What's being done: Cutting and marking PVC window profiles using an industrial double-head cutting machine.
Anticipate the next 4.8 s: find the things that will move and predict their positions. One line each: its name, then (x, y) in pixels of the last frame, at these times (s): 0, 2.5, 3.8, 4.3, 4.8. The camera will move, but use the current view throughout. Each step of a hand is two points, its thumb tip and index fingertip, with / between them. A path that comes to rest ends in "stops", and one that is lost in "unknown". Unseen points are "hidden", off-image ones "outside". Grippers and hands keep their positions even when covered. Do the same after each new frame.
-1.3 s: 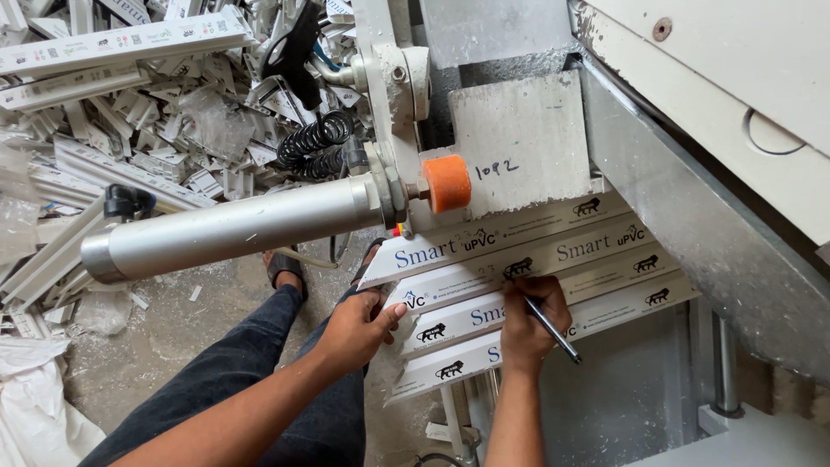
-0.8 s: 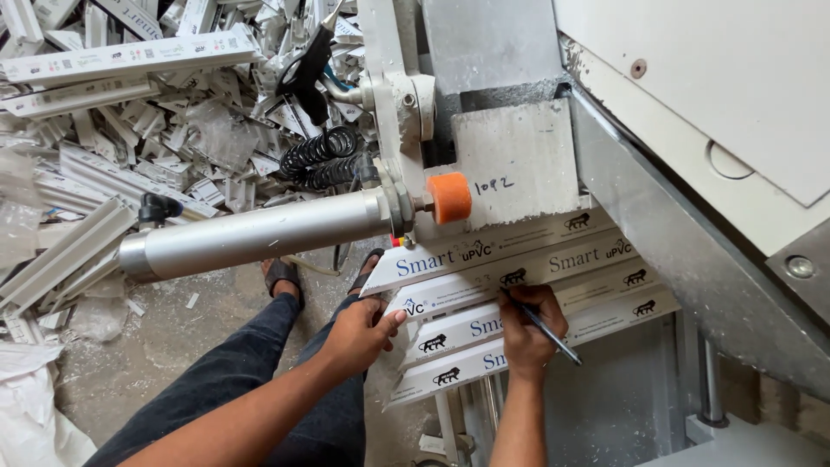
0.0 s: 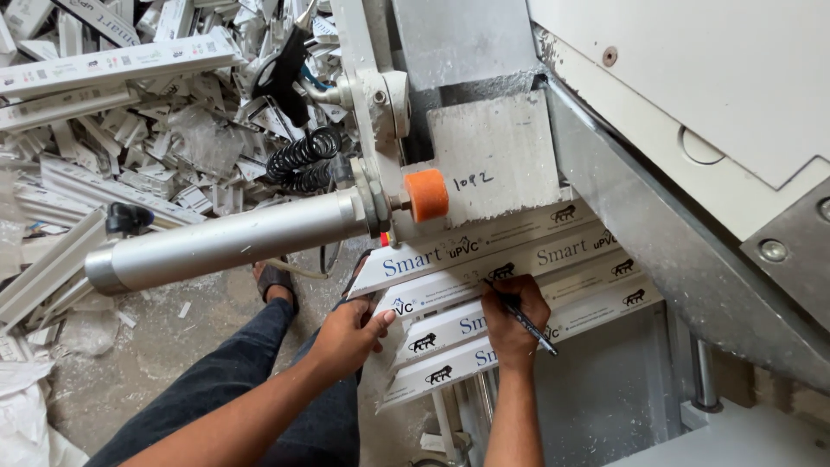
black marker pen: (525, 322) outside (819, 340) (829, 335) (817, 364)
right hand: (492, 289)/(501, 289) (806, 295)/(813, 301) (786, 300)/(794, 302) (795, 293)/(801, 301) (784, 325)/(797, 328)

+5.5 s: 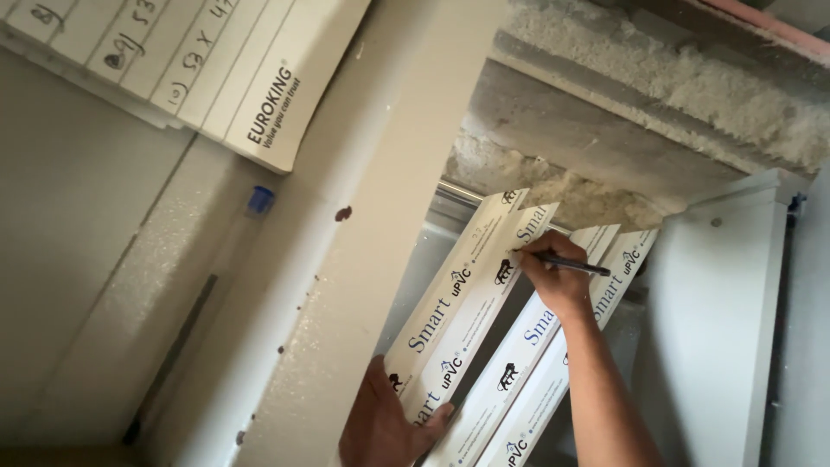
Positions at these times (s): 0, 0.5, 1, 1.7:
black marker pen: (565, 262) (573, 263) (577, 265) (582, 263)
left hand: (447, 412)/(373, 356) (452, 419)/(380, 363) (452, 422)/(381, 365) (451, 430)/(378, 370)

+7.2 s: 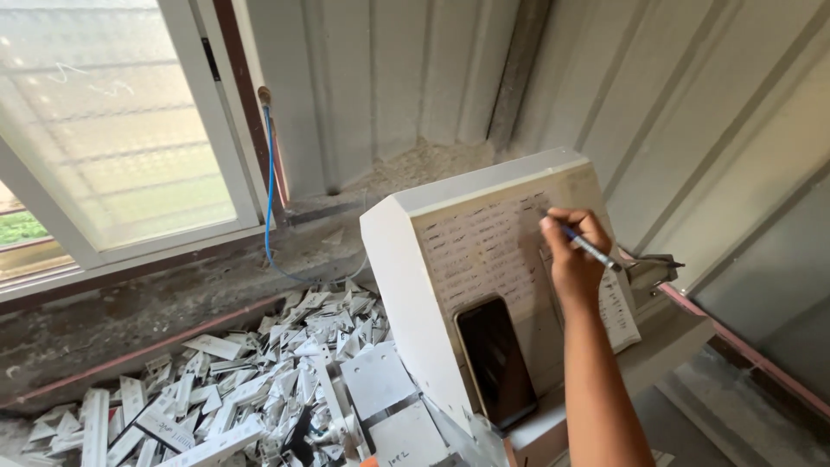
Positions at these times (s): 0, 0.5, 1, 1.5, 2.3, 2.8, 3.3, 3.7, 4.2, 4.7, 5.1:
black marker pen: (584, 243) (494, 275) outside outside outside outside outside outside outside outside outside
right hand: (546, 220)/(550, 218) (465, 268)/(463, 251) outside outside outside outside unknown

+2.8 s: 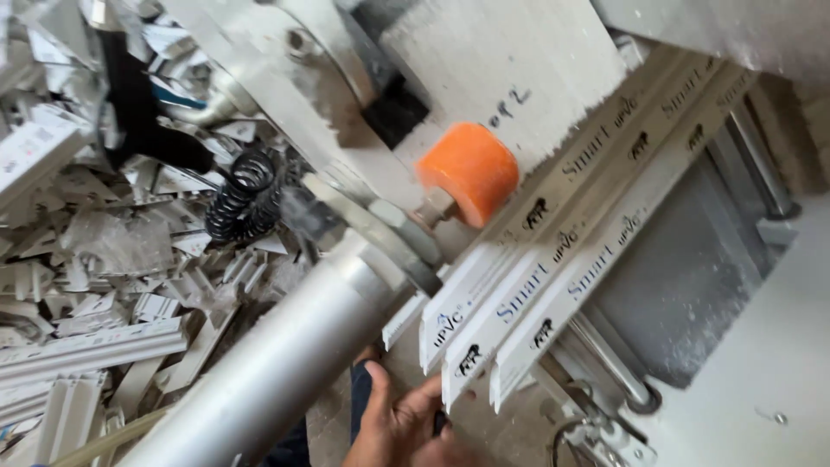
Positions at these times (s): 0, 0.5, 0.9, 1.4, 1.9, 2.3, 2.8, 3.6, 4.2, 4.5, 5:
black marker pen: (440, 420) (523, 391) (585, 369) (560, 366) (569, 366) (575, 361) (570, 356) (600, 366) (596, 358) (600, 354) (682, 397)
left hand: (368, 361)/(468, 370) (382, 349)/(472, 364) (471, 365)/(476, 371) (473, 363)/(479, 375) (470, 365)/(477, 383) (472, 364)/(476, 402) (473, 362)/(477, 389) (479, 392)/(477, 384) (469, 396)/(468, 390) (468, 395)/(467, 390) (498, 402)/(491, 381)

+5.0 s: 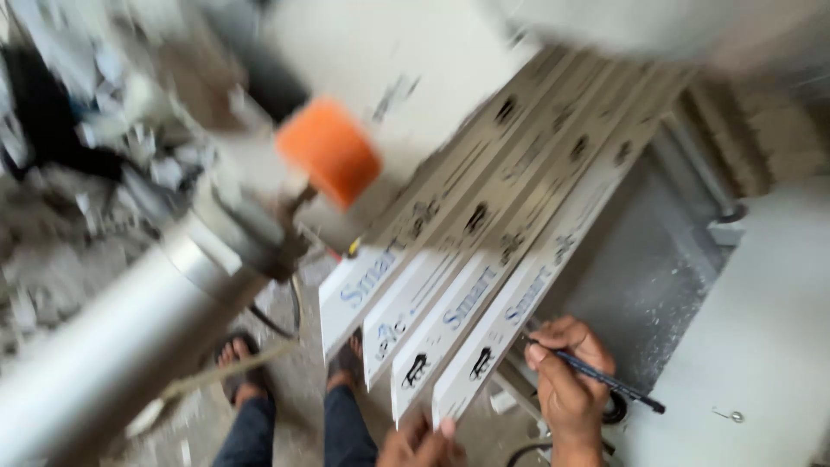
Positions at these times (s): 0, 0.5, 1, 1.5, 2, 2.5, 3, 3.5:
black marker pen: (597, 375) (752, 283) (796, 171) (792, 163) (790, 159) (824, 178) (807, 184) (805, 185)
left hand: (451, 406)/(447, 388) (612, 342)/(579, 263) (616, 307)/(602, 237) (622, 299)/(595, 225) (624, 293)/(605, 220) (611, 296)/(590, 225) (626, 291)/(609, 221) (631, 289)/(612, 221)
right hand: (538, 352)/(548, 349) (711, 241)/(718, 239) (746, 158)/(751, 156) (743, 146)/(751, 149) (740, 148)/(746, 149) (765, 167)/(770, 167) (748, 175)/(755, 174) (746, 178)/(755, 179)

